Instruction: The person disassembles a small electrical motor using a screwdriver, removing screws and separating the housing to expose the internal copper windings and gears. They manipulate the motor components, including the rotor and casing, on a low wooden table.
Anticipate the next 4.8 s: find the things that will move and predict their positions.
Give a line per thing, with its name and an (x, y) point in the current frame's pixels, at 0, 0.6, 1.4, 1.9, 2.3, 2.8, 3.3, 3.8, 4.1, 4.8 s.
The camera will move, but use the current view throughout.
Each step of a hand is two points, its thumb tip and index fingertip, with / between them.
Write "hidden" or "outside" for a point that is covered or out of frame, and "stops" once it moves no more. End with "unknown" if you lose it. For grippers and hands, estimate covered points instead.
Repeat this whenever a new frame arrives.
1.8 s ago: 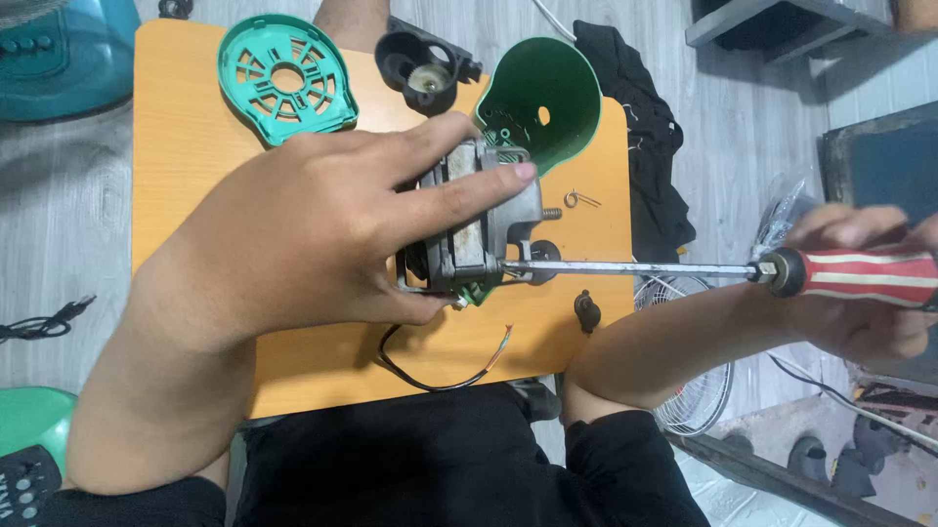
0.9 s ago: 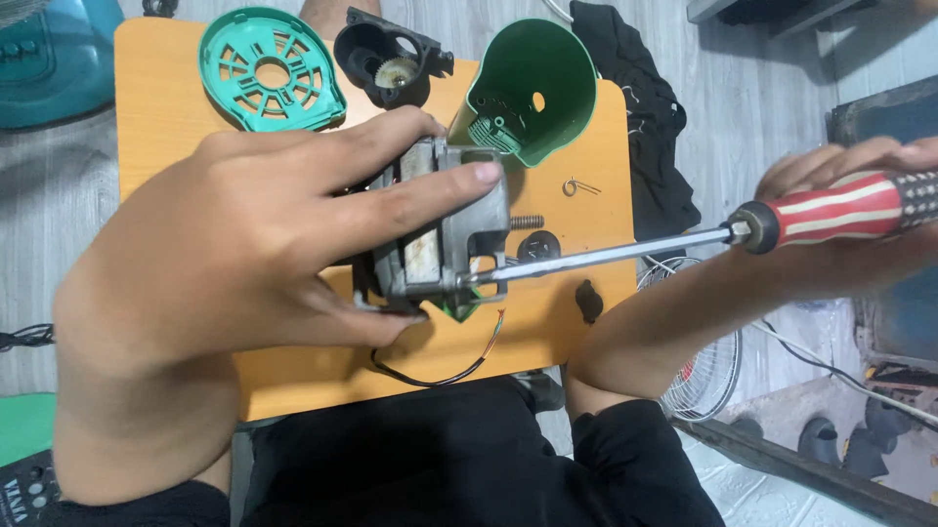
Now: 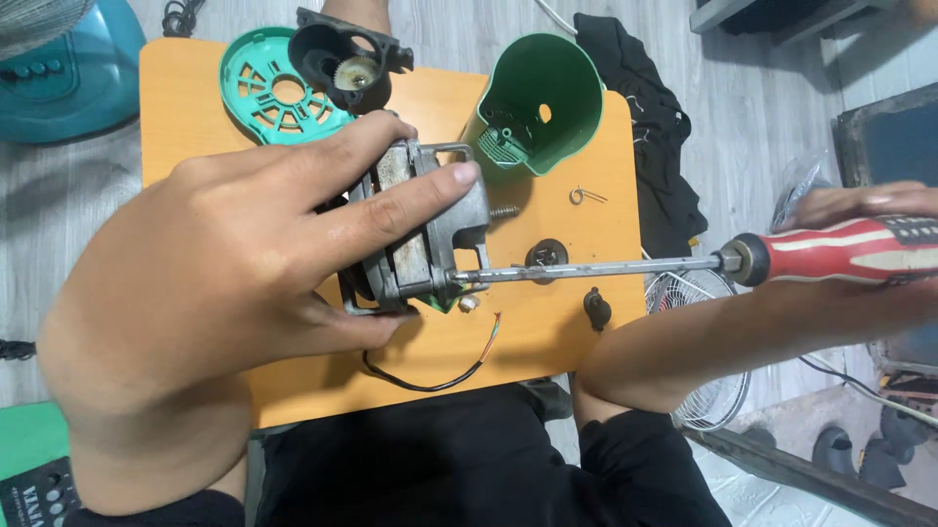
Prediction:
grey metal fan motor: (410, 230) (399, 259) (390, 231) (406, 234) (404, 231) (412, 225) (413, 230) (413, 228) (412, 229) (415, 216)
screwdriver with red striped handle: (725, 262) (707, 256) (697, 294) (699, 277) (696, 238) (698, 230) (683, 227) (691, 225) (680, 215) (647, 208)
black plastic gearbox: (344, 62) (380, 88) (337, 69) (349, 80) (348, 75) (346, 67) (347, 68) (335, 68) (328, 69) (319, 52)
left hand: (390, 306)/(460, 167) (358, 348)/(454, 204) (355, 309)/(432, 168) (364, 321)/(462, 188) (368, 308)/(453, 177) (381, 301)/(461, 170) (381, 305)/(462, 173) (380, 300)/(465, 168) (380, 307)/(459, 167) (374, 298)/(453, 160)
right hand: (935, 298)/(870, 199) (930, 261)/(875, 180) (842, 343)/(871, 277) (926, 322)/(889, 242) (886, 252)/(928, 203) (900, 250)/(915, 159) (908, 230)/(838, 166) (842, 229)/(915, 177) (857, 215)/(866, 151) (880, 158)/(780, 166)

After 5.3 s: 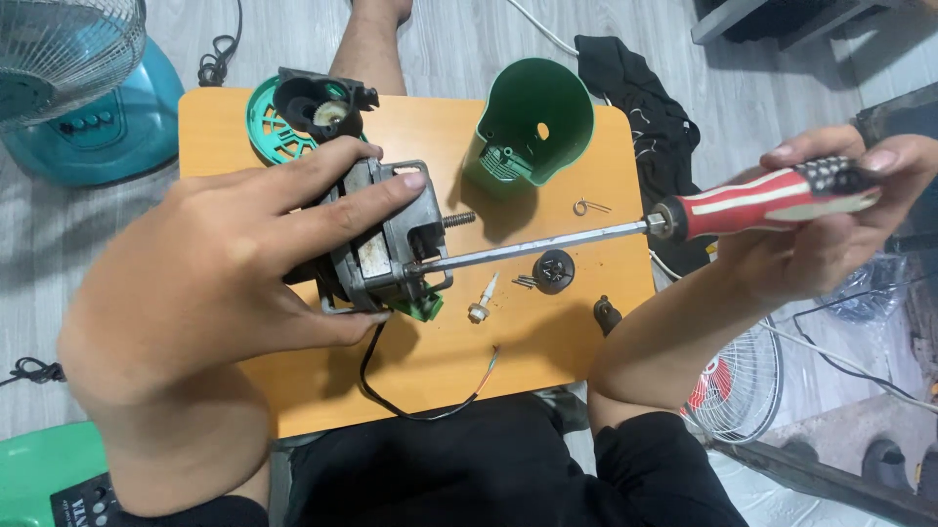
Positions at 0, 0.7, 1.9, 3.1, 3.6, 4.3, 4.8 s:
grey metal fan motor: (374, 237) (394, 245) (427, 256) hidden hidden (178, 347) (228, 460)
screwdriver with red striped handle: (648, 224) (662, 234) (664, 236) (728, 235) (633, 219) (466, 278) (543, 339)
black plastic gearbox: (322, 105) (337, 113) (365, 125) hidden hidden (268, 171) (348, 267)
left hand: (358, 316)/(410, 181) (368, 318)/(437, 195) (397, 331)/(466, 210) unknown
right hand: (833, 216)/(872, 165) (864, 247)/(842, 160) (839, 165)/(823, 167) (916, 209)/(912, 180) (738, 278)/(760, 244) (481, 339)/(486, 337) (457, 323)/(450, 233)

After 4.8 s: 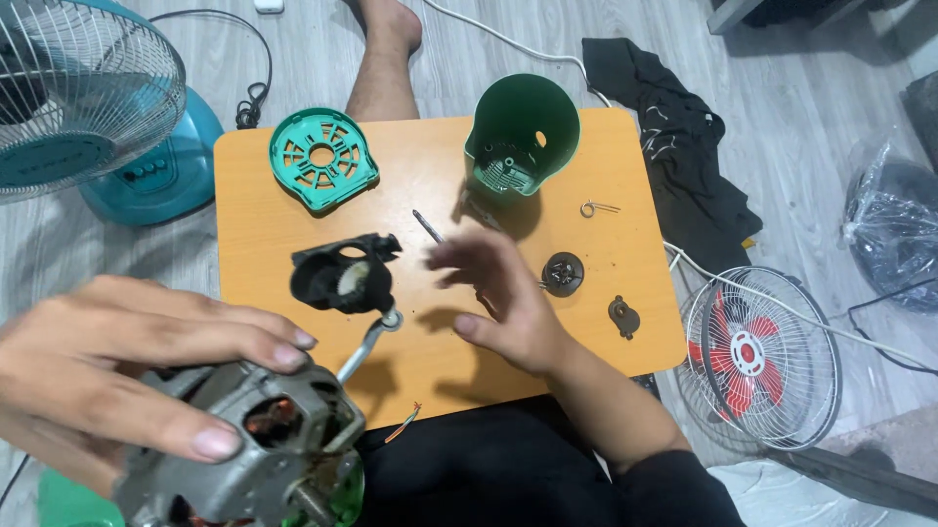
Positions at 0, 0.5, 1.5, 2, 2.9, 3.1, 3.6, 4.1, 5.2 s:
grey metal fan motor: (242, 446) (308, 356) (284, 250) (307, 261) (345, 268) (349, 252) (354, 261) (362, 285) (269, 206)
black plastic gearbox: (344, 275) (416, 232) (428, 200) (425, 232) (461, 268) (481, 232) (471, 249) (482, 300) (360, 116)
left hand: (199, 476)/(223, 445) (268, 416)/(308, 314) (278, 355)/(257, 200) (303, 359)/(296, 222) (346, 358)/(337, 218) (359, 344)/(328, 197) (377, 342)/(325, 208) (383, 365)/(333, 256) (334, 319)/(167, 104)
right hand: (458, 324)/(450, 241) (465, 214)/(408, 167) (443, 267)/(449, 179) (399, 310)/(460, 204) (493, 313)/(470, 218) (542, 294)/(537, 133) (516, 276)/(533, 216) (513, 334)/(547, 240) (425, 321)/(504, 233)

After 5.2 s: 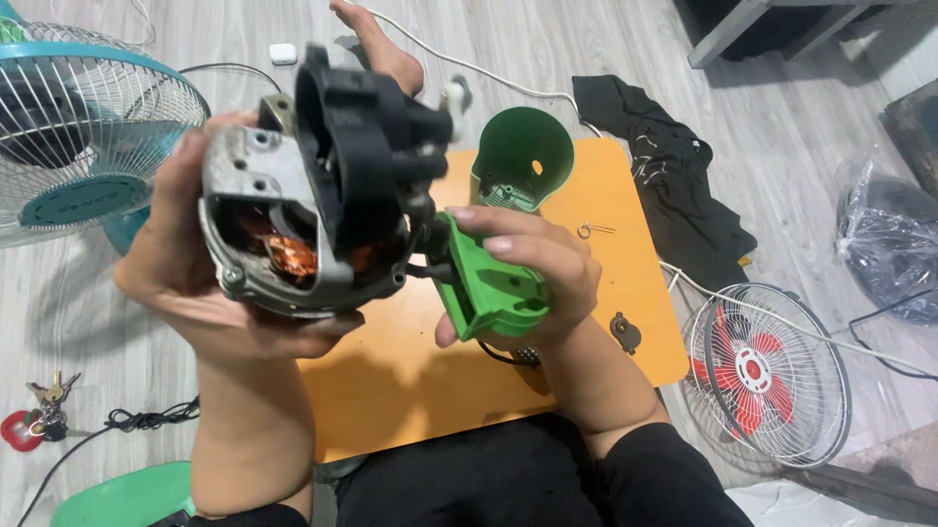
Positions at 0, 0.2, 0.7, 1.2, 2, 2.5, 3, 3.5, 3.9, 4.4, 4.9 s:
grey metal fan motor: (286, 227) (292, 232) (324, 262) (317, 278) (333, 310) (366, 341) (362, 297) (400, 273) (399, 273) (391, 282) (391, 282)
black plastic gearbox: (363, 146) (365, 188) (343, 225) (372, 280) (411, 334) (449, 356) (426, 295) (439, 273) (440, 276) (439, 276) (433, 264)
left hand: (343, 328)/(202, 143) (355, 330)/(225, 141) (382, 335)/(312, 132) (398, 363)/(348, 202) (405, 386)/(379, 258) (414, 384)/(419, 270) (390, 339)/(396, 210) (407, 313)/(419, 220) (396, 329)/(419, 225) (382, 339)/(392, 259) (383, 340)/(399, 254)
right hand: (427, 330)/(494, 244) (442, 354)/(477, 173) (477, 366)/(459, 243) (485, 331)/(477, 260) (468, 356)/(498, 251) (440, 391)/(453, 317) (417, 345)/(410, 233) (424, 322)/(432, 234) (430, 317)/(427, 238) (430, 320)/(423, 253) (428, 306)/(424, 236)

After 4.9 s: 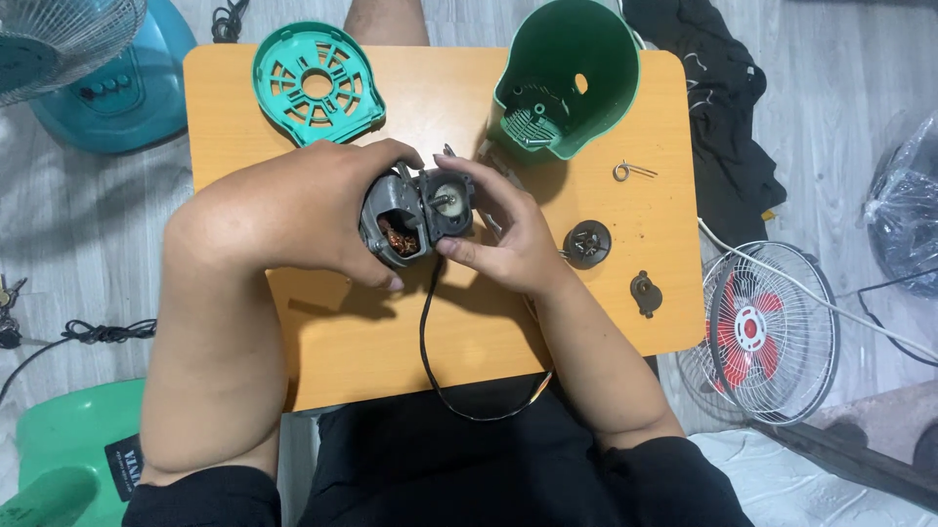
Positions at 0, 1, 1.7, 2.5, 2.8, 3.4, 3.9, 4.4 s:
grey metal fan motor: (393, 220) (379, 226) (379, 227) (387, 236) (393, 234) (385, 245) stops
black plastic gearbox: (447, 202) (427, 221) (429, 217) (430, 229) (434, 230) (437, 244) (446, 245) (449, 242)
left hand: (380, 291)/(405, 183) (378, 281)/(407, 192) (384, 291)/(402, 196) (382, 291)/(402, 214) (384, 286)/(404, 220) (357, 295)/(413, 203) (342, 291)/(391, 191) (337, 274)/(396, 219)
right hand: (437, 254)/(440, 164) (436, 253)/(427, 187) (435, 248)/(424, 183) (431, 262)/(430, 197) (437, 260)/(440, 200) (440, 273)/(439, 215) (437, 280)/(444, 214) (442, 271)/(459, 214)

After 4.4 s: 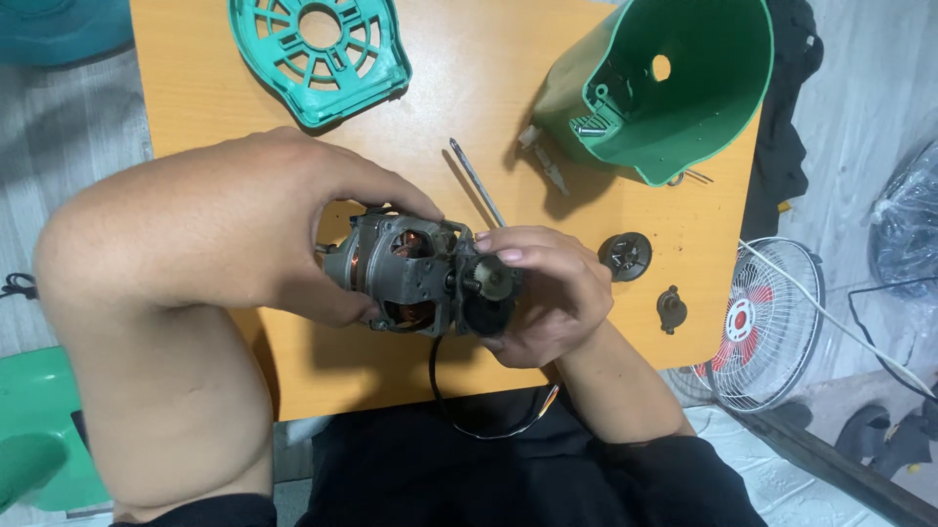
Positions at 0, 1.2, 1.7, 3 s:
grey metal fan motor: (399, 272) (421, 298) (402, 305) (411, 309)
black plastic gearbox: (488, 288) (490, 319) (474, 315) (485, 330)
left hand: (333, 322)/(415, 235) (385, 350)/(459, 257) (367, 358)/(442, 265) (404, 386)/(448, 244)
right hand: (472, 321)/(508, 256) (480, 356)/(493, 288) (459, 352)/(482, 284) (486, 380)/(503, 267)

